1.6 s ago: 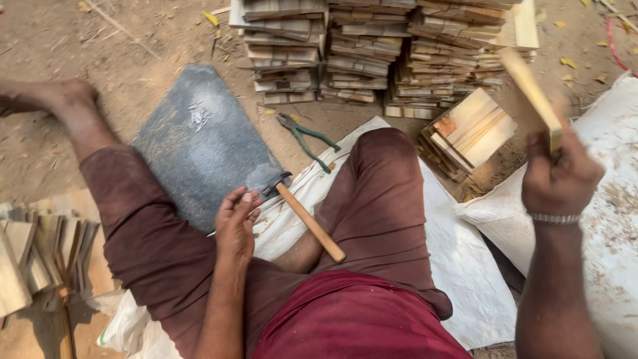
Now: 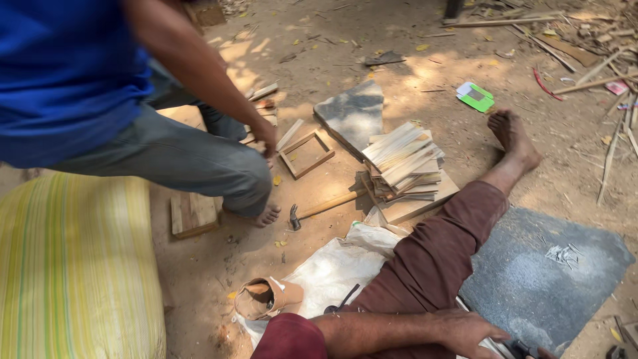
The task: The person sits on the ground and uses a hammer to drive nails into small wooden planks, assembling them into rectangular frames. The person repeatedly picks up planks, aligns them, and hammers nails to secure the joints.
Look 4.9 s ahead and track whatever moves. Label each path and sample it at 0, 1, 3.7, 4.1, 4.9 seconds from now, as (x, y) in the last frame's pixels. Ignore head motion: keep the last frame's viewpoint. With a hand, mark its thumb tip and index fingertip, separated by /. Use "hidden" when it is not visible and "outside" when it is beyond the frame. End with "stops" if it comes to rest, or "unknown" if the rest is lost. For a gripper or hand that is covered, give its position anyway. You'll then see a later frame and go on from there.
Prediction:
bunch of pale wooden planks: (401, 151) (401, 151) (401, 151) (401, 151) (396, 163)
left hand: outside/(508, 339) outside/(500, 355) (508, 348)/(509, 350) (497, 326)/(507, 305) (412, 189)/(372, 166)
right hand: (533, 331)/(548, 330) (516, 325)/(536, 321) (537, 318)/(561, 314) (547, 304)/(567, 299) (413, 152)/(421, 135)

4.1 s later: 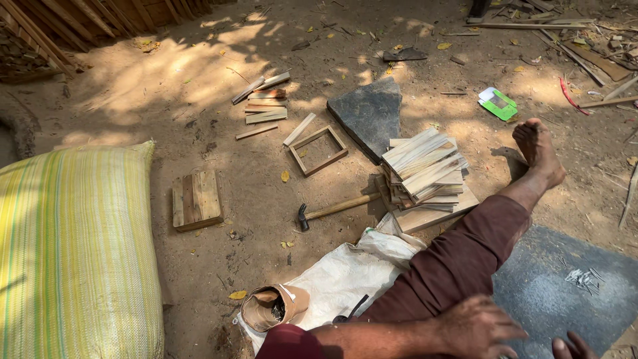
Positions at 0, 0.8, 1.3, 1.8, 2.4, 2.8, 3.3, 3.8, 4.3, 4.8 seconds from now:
bunch of pale wooden planks: (422, 160) (413, 169) (463, 179) (588, 327) (556, 321) (557, 323) (557, 322) (555, 322) (555, 316) (563, 322)
pale wooden slat: hidden hidden hidden hidden hidden hidden hidden hidden (539, 342) (555, 351)
left hand: (508, 354)/(520, 334) (428, 201)/(389, 173) (463, 219)/(428, 181) (549, 349)/(552, 296) (516, 334)/(519, 288) (515, 334)/(518, 286) (512, 330)/(515, 288) (516, 330)/(516, 283) (500, 308)/(505, 302) (531, 328)/(535, 305)
right hand: (559, 335)/(580, 331) (432, 161)/(442, 145) (494, 189)/(507, 170) (578, 349)/(597, 339) (532, 348)/(575, 336) (533, 349)/(584, 342) (534, 353)/(586, 347) (536, 353)/(595, 358) outside outside

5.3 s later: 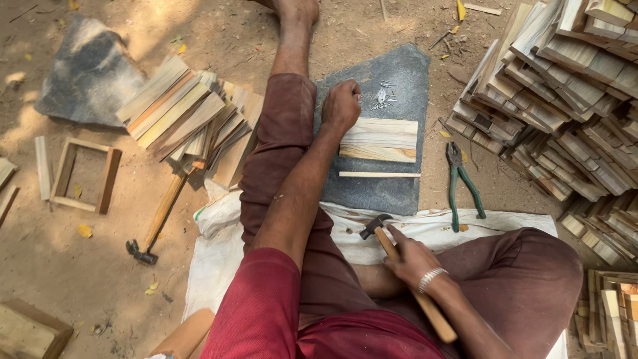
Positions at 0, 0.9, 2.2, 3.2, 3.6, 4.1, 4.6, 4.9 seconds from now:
claw hammer with wooden handle: (404, 271) (443, 231) (415, 226) (409, 221) (443, 228) (444, 261) (392, 215) (391, 216)
pale wooden slat: (379, 175) (379, 175) (385, 175) (381, 180) (389, 162) (384, 174) stops
left hand: (359, 95)/(357, 95) (354, 128)/(361, 118) (379, 173)/(378, 174) (367, 179)/(369, 169) (364, 171)/(367, 166) (352, 178)/(359, 175) stops
right hand: (384, 262)/(391, 225) (421, 232)/(429, 214) (407, 223)/(417, 213) (407, 222)/(424, 225) (432, 217)/(435, 225) (422, 229)/(431, 219) (405, 223)/(418, 219) (403, 222)/(418, 222)

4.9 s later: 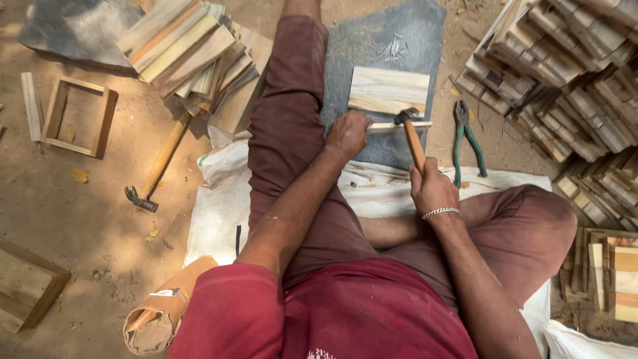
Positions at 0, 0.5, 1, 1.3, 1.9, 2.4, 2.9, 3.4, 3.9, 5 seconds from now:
claw hammer with wooden handle: (416, 149) (416, 138) (418, 140) (435, 129) (425, 126) (429, 127) (490, 77) (442, 115) (477, 140) (432, 139)
pale wooden slat: (394, 126) (391, 138) (391, 139) (390, 137) (385, 142) (390, 144) (394, 145) (391, 147) (400, 127) (400, 114)
wooden slat with orange edge: hidden hidden hidden (389, 111) (387, 121) (392, 122) (392, 123) (391, 125) (402, 124) (402, 109)
left hand: (362, 131)/(371, 123) (365, 143)/(374, 135) (364, 139)/(373, 135) (371, 127)/(362, 105) (366, 130)/(359, 112) (370, 131)/(362, 112) (377, 151)/(375, 142) (375, 152)/(378, 136) (368, 122)/(373, 114) (365, 115)/(374, 105)
right hand: (415, 169)/(430, 170) (409, 158)/(424, 139) (410, 158)/(422, 147) (418, 139)/(428, 138) (412, 144)/(430, 135) (418, 143)/(436, 137) (469, 87)/(470, 95) (446, 139)/(448, 126) (460, 160)/(495, 130) (427, 171)/(438, 135)

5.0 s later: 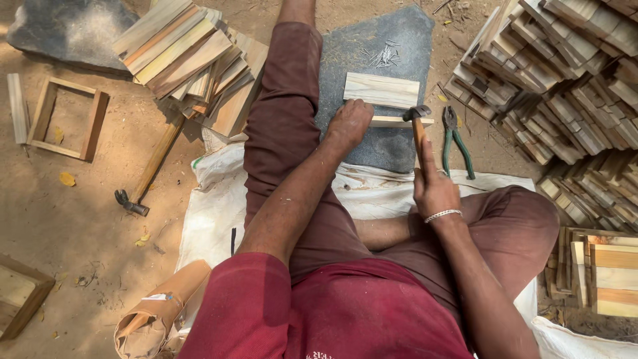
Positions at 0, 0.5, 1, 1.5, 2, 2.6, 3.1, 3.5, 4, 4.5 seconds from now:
claw hammer with wooden handle: (422, 148) (436, 154) (400, 156) (443, 147) (437, 161) (419, 158) stops
pale wooden slat: (391, 124) (384, 124) (381, 120) (392, 133) (394, 140) (389, 137) (383, 133) (383, 133) (383, 133) (393, 135)
wooden slat with orange edge: (393, 119) (386, 139) (382, 135) (393, 126) (394, 128) (391, 130) (385, 129) (385, 129) (385, 129) (394, 132)
left hand: (357, 123)/(366, 114) (366, 134)/(364, 116) (366, 134)/(364, 117) (361, 140)/(368, 128) (368, 149)/(376, 127) (370, 135)/(373, 126) (369, 82)/(367, 80) (373, 58)/(371, 53) (377, 68)/(379, 63) (389, 129)/(388, 129)
right hand: (417, 177)/(427, 143) (421, 177)/(446, 146) (401, 182)/(408, 150) (431, 179)/(457, 151) (423, 184)/(450, 154) (420, 181)/(441, 149) (411, 183)/(430, 149) stops

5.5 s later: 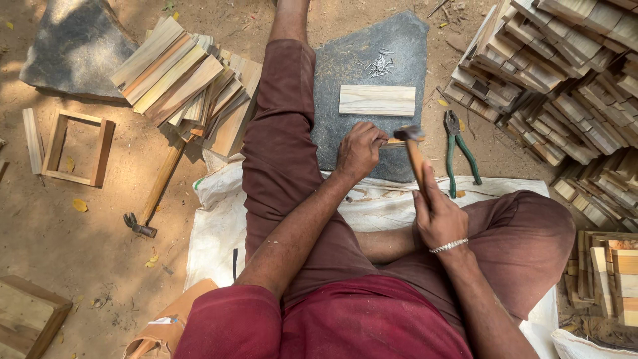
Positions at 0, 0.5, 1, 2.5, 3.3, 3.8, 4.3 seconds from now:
claw hammer with wooden handle: (418, 168) (432, 173) (426, 168) (429, 151) (430, 149) (415, 132) (400, 131)
bunch of pale wooden planks: (377, 101) (377, 101) (377, 101) (377, 101) (384, 105) (378, 121) (376, 124)
pale wooden slat: (389, 146) (394, 141) (393, 145) (377, 148) (377, 160) stops
wooden slat with orange edge: (390, 142) (395, 137) (394, 141) (378, 132) (380, 145) stops
left hand: (384, 139)/(384, 140) (382, 140)/(384, 141) (384, 142)/(385, 137) (370, 147)/(370, 129) (382, 131)/(379, 104) (359, 141)/(352, 128) (350, 142)/(342, 126)
right hand: (417, 194)/(433, 161) (417, 193)/(435, 161) (425, 193)/(443, 159) (422, 175)/(442, 142) (413, 164)/(418, 162) (399, 151)/(417, 144) (379, 155)/(399, 142)

